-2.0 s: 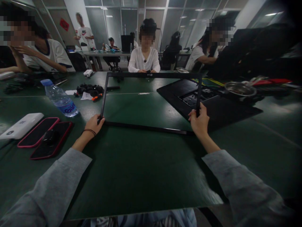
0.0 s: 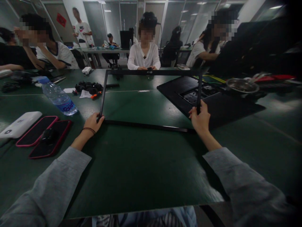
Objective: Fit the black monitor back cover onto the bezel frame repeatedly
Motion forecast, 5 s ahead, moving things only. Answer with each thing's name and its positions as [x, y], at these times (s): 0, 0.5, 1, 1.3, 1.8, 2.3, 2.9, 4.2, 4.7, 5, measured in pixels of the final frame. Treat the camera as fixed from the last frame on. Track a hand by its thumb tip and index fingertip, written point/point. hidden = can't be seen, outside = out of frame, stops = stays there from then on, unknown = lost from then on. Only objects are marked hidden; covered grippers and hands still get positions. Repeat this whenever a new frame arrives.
black monitor bezel frame: [151, 99] [151, 99] [151, 99] [152, 93] [150, 97] [145, 109] [143, 112] [142, 108] [147, 97] [146, 82]
black monitor back cover: [203, 99] [203, 99] [203, 99] [203, 99] [203, 99] [203, 99] [203, 99] [203, 99] [176, 103] [162, 104]
left hand: [103, 117]/[102, 116] [103, 117]/[101, 116] [104, 117]/[102, 116] [103, 115]/[101, 114] [101, 114]/[100, 113] [103, 117]/[101, 120] [102, 119]/[99, 123] [116, 126]/[114, 124] [114, 121]/[111, 119] [109, 116]/[107, 114]

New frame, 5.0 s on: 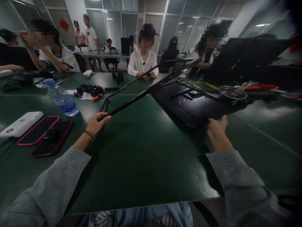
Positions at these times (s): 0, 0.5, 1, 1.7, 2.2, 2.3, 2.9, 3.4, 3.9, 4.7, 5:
black monitor bezel frame: [146, 86] [149, 92] [142, 101] [140, 108] stops
black monitor back cover: [161, 107] [141, 110] stops
left hand: [111, 117]/[108, 116] [111, 119]/[108, 116] [114, 125]/[112, 121] [113, 127]/[109, 127] [101, 118]/[97, 116] stops

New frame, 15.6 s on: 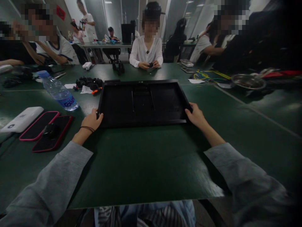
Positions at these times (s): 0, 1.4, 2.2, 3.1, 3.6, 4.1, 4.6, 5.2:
black monitor bezel frame: [143, 102] [143, 103] [146, 88] [142, 101] [142, 102] [142, 104] [145, 105] hidden
black monitor back cover: [143, 103] [143, 103] [142, 103] [142, 103] [142, 103] [141, 104] [145, 105] [184, 105]
left hand: [102, 114]/[97, 112] [101, 114]/[98, 112] [95, 107]/[92, 101] [101, 113]/[100, 111] [101, 113]/[101, 113] [97, 111]/[97, 111] [97, 111]/[97, 109] [98, 111]/[99, 111]
right hand: [185, 109]/[186, 103] [185, 109]/[186, 103] [198, 102]/[201, 92] [186, 109]/[186, 103] [185, 109]/[187, 101] [182, 114]/[186, 104] [186, 109]/[188, 100] unknown

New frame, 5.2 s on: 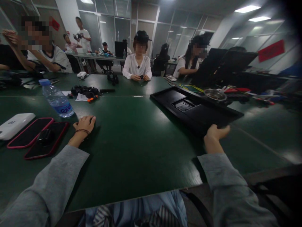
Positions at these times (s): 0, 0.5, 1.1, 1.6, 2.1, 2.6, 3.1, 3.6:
black monitor bezel frame: hidden hidden [181, 88] [137, 102] [143, 101] [132, 100] [133, 111] [134, 114]
black monitor back cover: [170, 111] [205, 111] stops
left hand: [94, 117]/[95, 117] [94, 118]/[95, 118] [93, 115]/[91, 112] [94, 111]/[91, 118] [103, 114]/[96, 122] [93, 110]/[90, 117] [96, 119]/[95, 119] [98, 121]/[97, 119]

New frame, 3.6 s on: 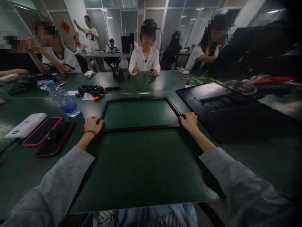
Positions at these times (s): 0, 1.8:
black monitor bezel frame: [140, 113] [141, 107]
left hand: [103, 120]/[102, 118] [117, 124]/[113, 123]

